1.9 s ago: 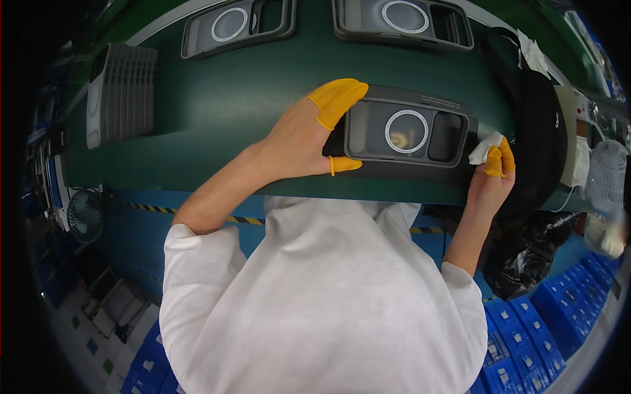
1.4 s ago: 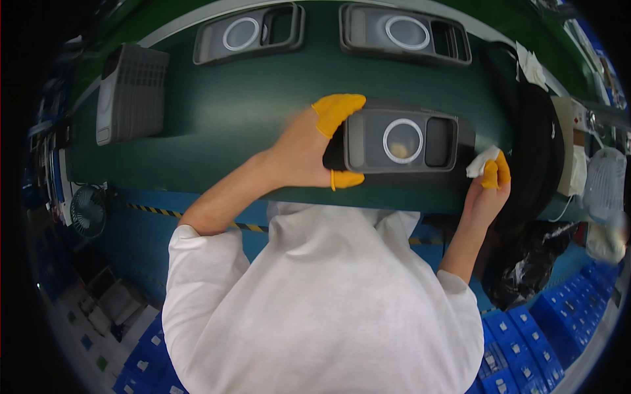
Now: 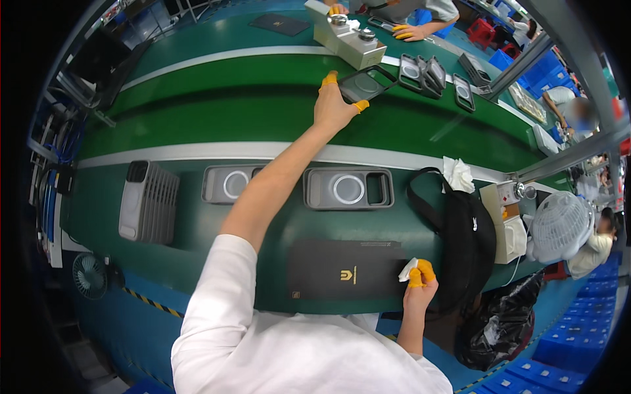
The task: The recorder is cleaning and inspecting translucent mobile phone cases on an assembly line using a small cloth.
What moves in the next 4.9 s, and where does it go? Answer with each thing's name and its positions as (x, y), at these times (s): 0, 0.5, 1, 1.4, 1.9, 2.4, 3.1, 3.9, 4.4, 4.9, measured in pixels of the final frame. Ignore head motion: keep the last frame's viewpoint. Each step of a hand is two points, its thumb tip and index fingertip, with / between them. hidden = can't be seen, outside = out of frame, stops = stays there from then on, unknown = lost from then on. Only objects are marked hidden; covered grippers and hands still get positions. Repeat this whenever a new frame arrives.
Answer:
gray translucent phone case: (348, 188) (348, 188) (348, 188) (359, 192) (358, 246) (346, 267) (346, 261) stops
small white cloth: (408, 270) (402, 273) (410, 274) (409, 272) (413, 271) (420, 266) (416, 268) (325, 269) (337, 273) (330, 277)
left hand: (366, 104)/(333, 72) (372, 109)/(346, 77) (319, 217)/(326, 156) (326, 215)/(342, 163) (319, 276)/(322, 211) (315, 293)/(321, 245) (319, 287)/(312, 255) (315, 285)/(316, 238) (313, 283)/(315, 236) (311, 282)/(316, 237)
right hand: (411, 270)/(415, 263) (403, 273)/(406, 267) (413, 276)/(418, 267) (413, 274)/(418, 263) (419, 271)/(425, 261) (424, 267)/(432, 255) (420, 270)/(427, 258) (347, 275)/(335, 264) (354, 275)/(341, 268) (353, 282)/(338, 278)

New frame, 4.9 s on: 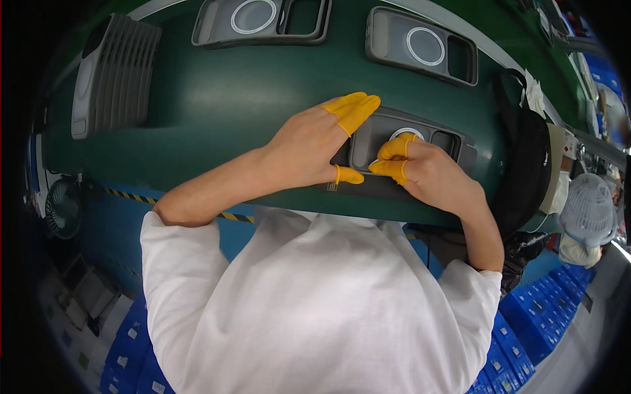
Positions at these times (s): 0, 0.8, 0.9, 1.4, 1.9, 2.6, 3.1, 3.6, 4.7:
gray translucent phone case: (406, 146) (405, 146) (405, 146) (404, 145) (402, 143) (412, 158) (401, 157) (408, 151) (408, 157)
small white cloth: (375, 164) (380, 130) (371, 121) (393, 124) (381, 165) (484, 167) (465, 163) (430, 171) (369, 153)
left hand: (348, 169)/(370, 103) (350, 172)/(370, 107) (351, 172)/(371, 106) (349, 172)/(367, 105) (350, 170)/(368, 105) (364, 161)/(367, 140) (360, 194)/(365, 128) (369, 188)/(365, 125) (364, 191)/(362, 125)
right hand: (405, 177)/(386, 168) (403, 155)/(390, 135) (395, 148)/(383, 127) (414, 149)/(407, 132) (408, 180)/(390, 170) (495, 174)/(491, 154) (477, 166)/(477, 148) (434, 179)/(440, 167) (388, 185)/(371, 165)

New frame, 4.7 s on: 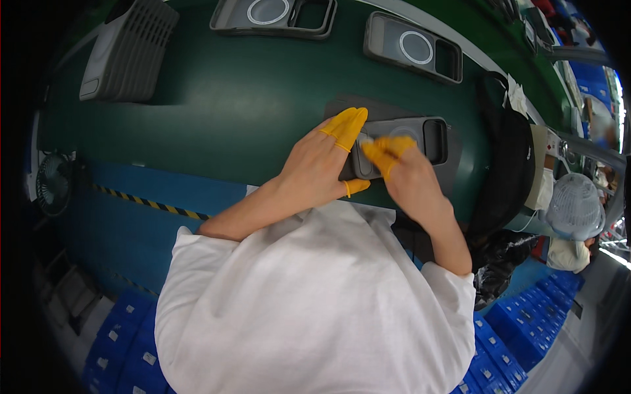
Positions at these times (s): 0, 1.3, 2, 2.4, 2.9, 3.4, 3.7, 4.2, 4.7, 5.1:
small white cloth: (364, 142) hidden hidden hidden (402, 157) (406, 135) (409, 123) (373, 180) (386, 189) (382, 194)
left hand: (358, 179)/(359, 113) (357, 176)/(355, 115) (357, 177)/(357, 113) (356, 176)/(358, 112) (359, 175)/(360, 113) (354, 177)/(361, 118) (359, 177)/(362, 115) (354, 179)/(362, 117) (357, 167)/(368, 127) (351, 175)/(361, 149)
right hand: (381, 172)/(366, 152) (372, 161)/(362, 138) (378, 160)/(364, 140) (374, 159)/(362, 144) (411, 183)/(407, 170) (363, 191)/(353, 173) (411, 146)/(416, 133) (392, 198)/(381, 182) (401, 202)/(392, 187) (398, 208)/(388, 193)

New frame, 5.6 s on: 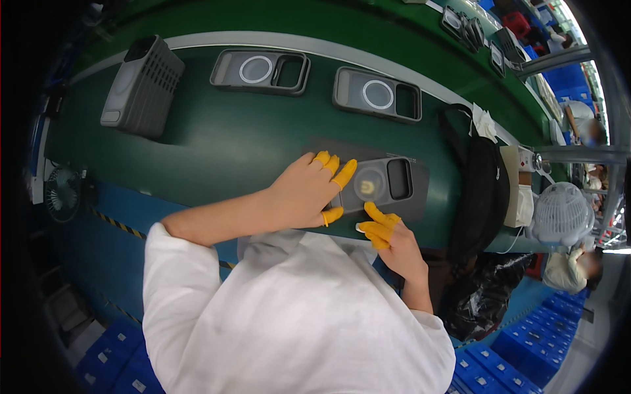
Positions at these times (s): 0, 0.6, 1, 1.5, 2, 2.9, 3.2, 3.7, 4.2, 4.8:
gray translucent phone case: (370, 184) (357, 104) (370, 79) (373, 29) (425, 20) (419, 23) stops
gray translucent phone case: (378, 95) (378, 95) (378, 95) (378, 95) (378, 95) (378, 95) (378, 93) (406, 110) (410, 162) (387, 178)
small white cloth: (360, 228) (439, 201) (438, 202) (431, 199) (432, 197) (436, 200) (439, 200) (439, 201) (448, 204) (459, 207)
left hand: (338, 213)/(345, 165) (302, 113)/(361, 124) (311, 89)/(374, 100) (335, 28)/(381, 45) (410, 5)/(426, 21) (347, 115)/(368, 62) (343, 116)/(359, 50) (349, 142)/(373, 52) (352, 201)/(396, 89) (337, 212)/(355, 134)
right hand: (374, 238)/(366, 226) (451, 206)/(451, 191) (447, 207)/(447, 190) (441, 201)/(440, 188) (441, 198)/(440, 185) (447, 206)/(445, 188) (449, 204)/(446, 189) (450, 205)/(448, 189) (455, 204)/(450, 189) (471, 209)/(476, 197)

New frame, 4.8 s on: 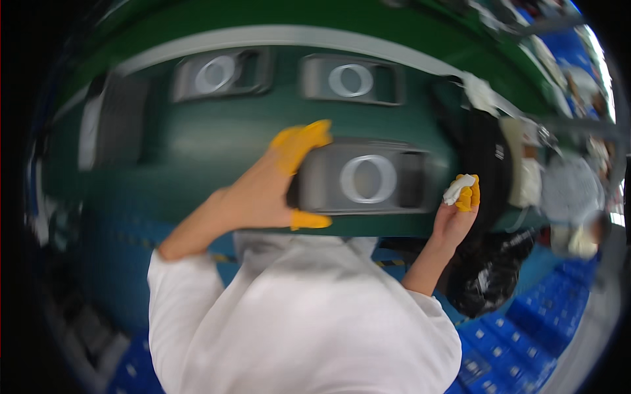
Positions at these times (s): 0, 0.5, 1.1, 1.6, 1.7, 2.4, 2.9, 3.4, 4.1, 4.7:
gray translucent phone case: (367, 178) (368, 180) (335, 173) (327, 172) (328, 170) (327, 169) (324, 168) (324, 169) (324, 170) (327, 174)
small white cloth: (457, 189) (544, 137) (434, 149) (372, 161) (371, 155) (367, 152) (331, 164) (327, 160) (352, 194) (329, 152)
left hand: (319, 216)/(326, 131) (307, 200)/(316, 139) (314, 201)/(323, 137) stops
right hand: (470, 192)/(475, 177) (550, 142)/(552, 137) (452, 159)/(451, 144) (387, 175)/(381, 159) (383, 171)/(378, 154) (373, 174)/(367, 158) (354, 182)/(344, 165) (349, 176)/(334, 160) (370, 197)/(351, 191) (351, 180)/(339, 167)

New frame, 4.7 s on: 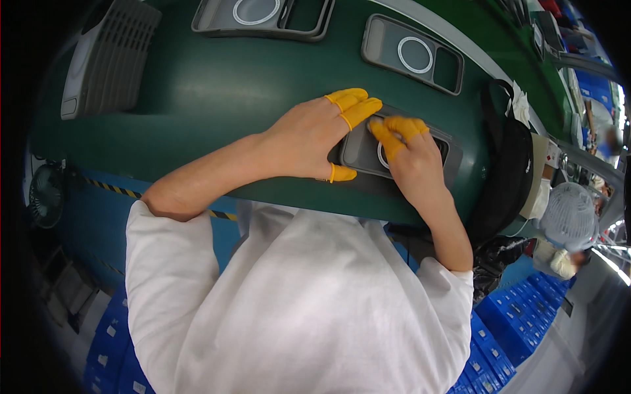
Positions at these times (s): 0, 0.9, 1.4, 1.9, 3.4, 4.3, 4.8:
small white cloth: (373, 122) (422, 181) (400, 143) (347, 166) (363, 190) (351, 146) (356, 171)
right hand: (390, 157)/(381, 141) (426, 184)/(432, 171) (395, 169)/(399, 149) (368, 175)/(354, 156) (381, 201)/(371, 190) (355, 177)/(356, 160) (368, 193)/(356, 169)

